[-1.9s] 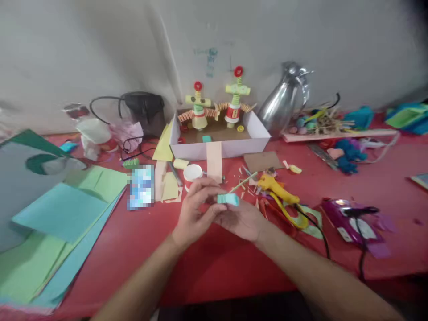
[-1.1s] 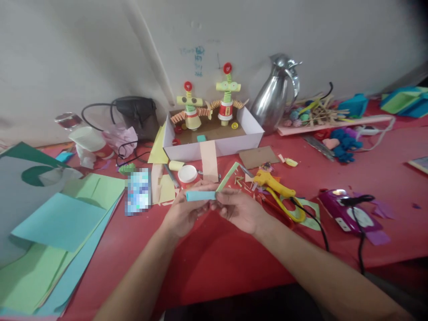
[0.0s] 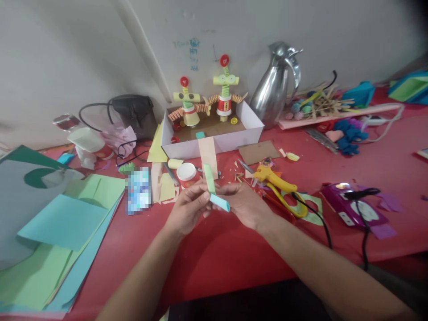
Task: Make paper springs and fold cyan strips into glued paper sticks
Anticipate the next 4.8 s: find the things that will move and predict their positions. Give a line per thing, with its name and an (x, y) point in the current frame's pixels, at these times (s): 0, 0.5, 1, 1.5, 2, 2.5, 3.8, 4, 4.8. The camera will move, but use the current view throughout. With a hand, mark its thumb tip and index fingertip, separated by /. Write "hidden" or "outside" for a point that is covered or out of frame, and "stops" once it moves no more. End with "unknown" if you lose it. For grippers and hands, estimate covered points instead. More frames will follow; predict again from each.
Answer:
green and cyan folded paper spring: (213, 195) (210, 186) (211, 185) (211, 186) (213, 183) (212, 193) (212, 191) (211, 189) (208, 194)
left hand: (211, 194)/(216, 191) (208, 187)/(210, 190) (209, 187)/(209, 188) (210, 187)/(211, 186) (211, 191)/(212, 187) (209, 198)/(207, 187) (211, 194)/(211, 189) (213, 199)/(210, 181) (206, 187)/(209, 188)
right hand: (211, 198)/(211, 196) (210, 190)/(207, 194) (212, 188)/(212, 196) (211, 187)/(209, 195) (215, 187)/(209, 182) (211, 198)/(209, 182) (212, 191)/(212, 190) (213, 189)/(212, 190) (210, 195)/(211, 191)

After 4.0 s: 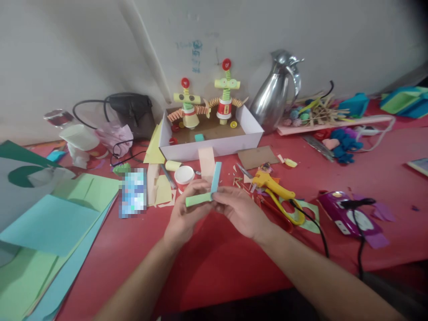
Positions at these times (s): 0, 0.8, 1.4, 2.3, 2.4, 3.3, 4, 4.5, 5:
left hand: (213, 205)/(209, 187) (205, 193)/(209, 193) (212, 199)/(212, 194) (208, 196)/(207, 192) (208, 196)/(207, 192) (214, 201)/(215, 199) (217, 202)/(217, 198) (215, 210)/(218, 203) (211, 205)/(210, 212)
right hand: (213, 195)/(211, 196) (209, 201)/(210, 197) (211, 201)/(213, 194) (210, 201)/(206, 190) (208, 203)/(205, 190) (213, 201)/(214, 193) (212, 201)/(211, 203) (209, 207)/(210, 207) (209, 207)/(210, 206)

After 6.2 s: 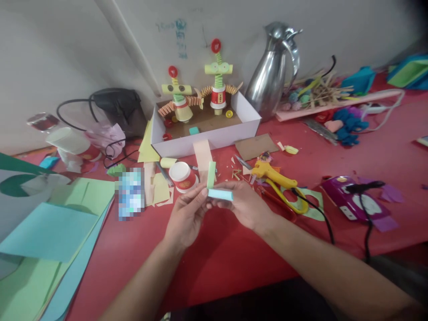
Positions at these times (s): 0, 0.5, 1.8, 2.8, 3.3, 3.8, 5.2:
left hand: (208, 191)/(211, 188) (207, 191)/(209, 184) (207, 197)/(205, 196) (203, 195)/(206, 191) (202, 192)/(205, 188) (207, 194)/(207, 191) (196, 188)/(205, 188)

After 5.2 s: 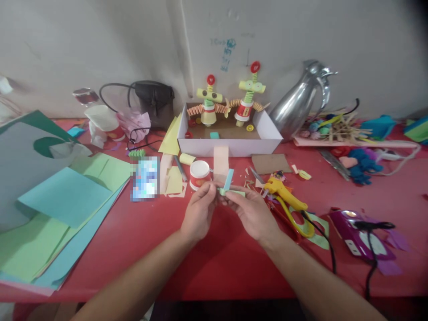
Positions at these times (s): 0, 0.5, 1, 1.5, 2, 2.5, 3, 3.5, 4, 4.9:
green and cyan folded paper spring: (225, 190) (224, 195) (221, 197) (224, 195) (229, 189) (226, 195) (223, 197) (225, 199) (222, 198) (224, 201)
left hand: (217, 186)/(224, 188) (150, 216)/(154, 209) (154, 215)/(149, 200) (133, 199)/(130, 189) (147, 206)/(148, 190) (127, 198)/(125, 192) (161, 201)/(166, 195) (228, 202)/(233, 198) (227, 203)/(224, 202) (221, 213)/(221, 195)
right hand: (225, 192)/(222, 187) (227, 195)/(229, 192) (224, 199)/(226, 195) (228, 196)/(230, 192) (232, 191)/(235, 188) (230, 195)/(232, 191) (225, 199)/(226, 194) (224, 206)/(224, 195) (224, 199)/(226, 200) (224, 204)/(222, 197)

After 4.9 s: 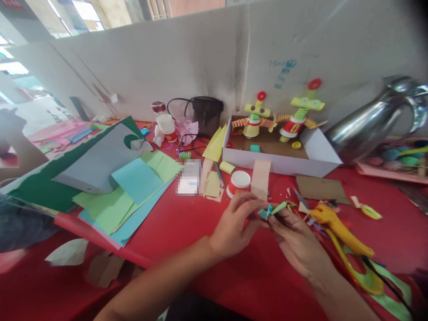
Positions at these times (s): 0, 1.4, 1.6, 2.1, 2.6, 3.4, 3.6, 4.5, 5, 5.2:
green and cyan folded paper spring: (269, 213) (268, 211) (266, 211) (262, 212) (260, 209) stops
left hand: (264, 223)/(267, 206) (272, 219)/(269, 212) (271, 221)/(265, 216) (258, 214)/(265, 215) (225, 181)/(232, 177) (203, 170)/(199, 165) (201, 170)/(197, 162) (201, 171)/(197, 163) (193, 181)/(193, 175) (196, 183)/(196, 178)

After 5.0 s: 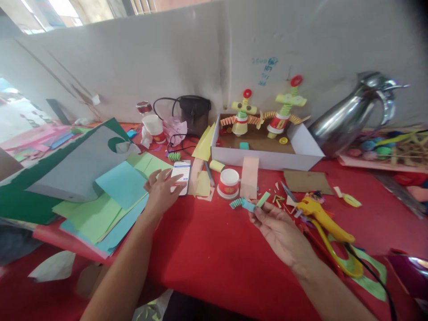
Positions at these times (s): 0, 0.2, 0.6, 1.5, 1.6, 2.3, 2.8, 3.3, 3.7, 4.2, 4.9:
green and cyan folded paper spring: (249, 205) (249, 205) (249, 205) (251, 203) (250, 203) (253, 203) (254, 206) (258, 206) (257, 204) (255, 200) (254, 205)
left hand: (182, 183)/(183, 177) (185, 185)/(186, 180) (187, 180)/(189, 178) (253, 206)/(258, 207) (252, 205)/(257, 207) (251, 205)/(252, 200) (253, 206)/(250, 203) (255, 203)/(253, 203) (253, 202)/(252, 203) (249, 200)/(251, 198) (254, 211)/(257, 207)

